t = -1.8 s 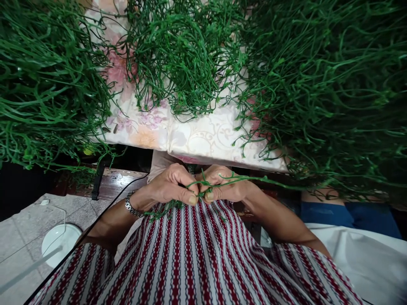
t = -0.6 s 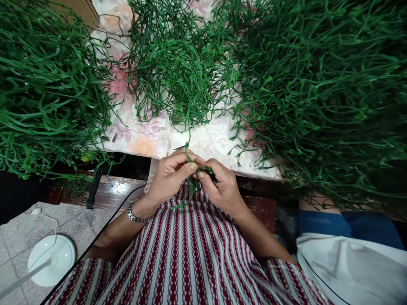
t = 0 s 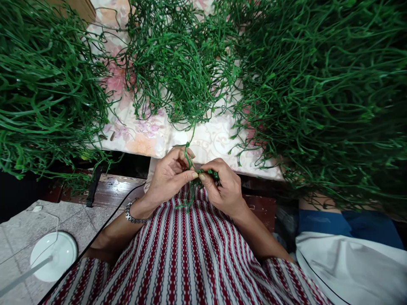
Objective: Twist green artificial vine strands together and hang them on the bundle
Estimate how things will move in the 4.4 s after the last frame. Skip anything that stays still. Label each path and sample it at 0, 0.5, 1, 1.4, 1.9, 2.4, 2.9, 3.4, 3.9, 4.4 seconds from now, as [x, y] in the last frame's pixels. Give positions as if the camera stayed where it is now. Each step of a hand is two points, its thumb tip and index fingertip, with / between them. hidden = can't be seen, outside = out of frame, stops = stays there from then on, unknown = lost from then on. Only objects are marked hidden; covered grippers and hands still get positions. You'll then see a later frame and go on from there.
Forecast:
long green vine strand: [193, 136] [190, 127] [206, 128] [197, 127] [225, 141] [239, 148] [220, 124] [204, 102] hidden hidden
small bunch of green vine sprigs: [206, 176] [205, 176] [203, 177] [199, 180] [194, 189] [193, 193] [244, 173] [192, 190] [195, 172] [197, 173]
left hand: [200, 174]/[194, 162] [196, 170]/[195, 169] [199, 171]/[200, 169] [190, 164]/[192, 167] [192, 162]/[186, 173] [191, 163]/[184, 177] [171, 149]/[168, 164] [166, 142]/[170, 162] [182, 194]/[188, 195] [190, 176]/[194, 175]
right hand: [202, 174]/[200, 171] [200, 175]/[198, 172] [193, 176]/[197, 175] [196, 178]/[196, 183] [193, 187]/[187, 189] [193, 194]/[192, 197] [262, 159]/[247, 165] [187, 197]/[186, 183] [213, 174]/[209, 177] [203, 173]/[197, 167]

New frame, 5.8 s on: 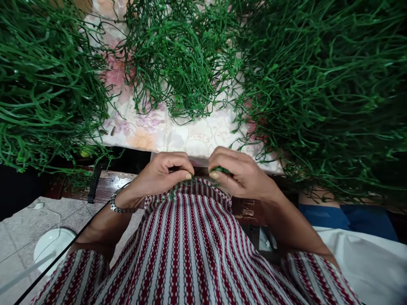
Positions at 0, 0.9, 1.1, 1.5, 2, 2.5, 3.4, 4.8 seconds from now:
small bunch of green vine sprigs: [218, 171] [200, 172] [202, 177] [222, 187] [201, 170] [204, 174] [203, 173] [212, 172]
left hand: [193, 175]/[192, 179] [191, 170]/[189, 179] [191, 173]/[186, 185] [195, 182]/[192, 191] [193, 163]/[194, 161] [196, 169]/[193, 164] [196, 175]/[197, 170] [193, 184]/[190, 190]
right hand: [208, 174]/[208, 176] [198, 173]/[198, 177] [200, 177]/[205, 185] [213, 195]/[209, 201] [190, 174]/[191, 167] [196, 172]/[192, 167] [201, 172]/[199, 168] [205, 175]/[202, 178]

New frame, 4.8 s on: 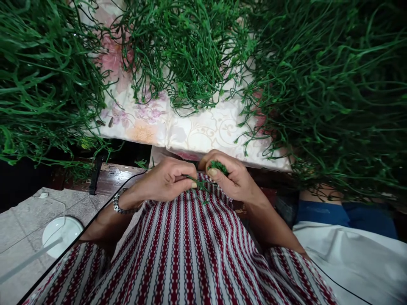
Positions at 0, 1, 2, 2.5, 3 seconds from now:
small bunch of green vine sprigs: [216, 168] [207, 179] [202, 171] [212, 174] hidden
left hand: [195, 181]/[192, 186] [198, 180]/[190, 187] [198, 166]/[195, 172] [175, 152]/[175, 154] [199, 159]/[198, 165]
right hand: [208, 172]/[206, 174] [197, 184]/[201, 186] [188, 176]/[199, 180] [202, 175]/[200, 179] unknown

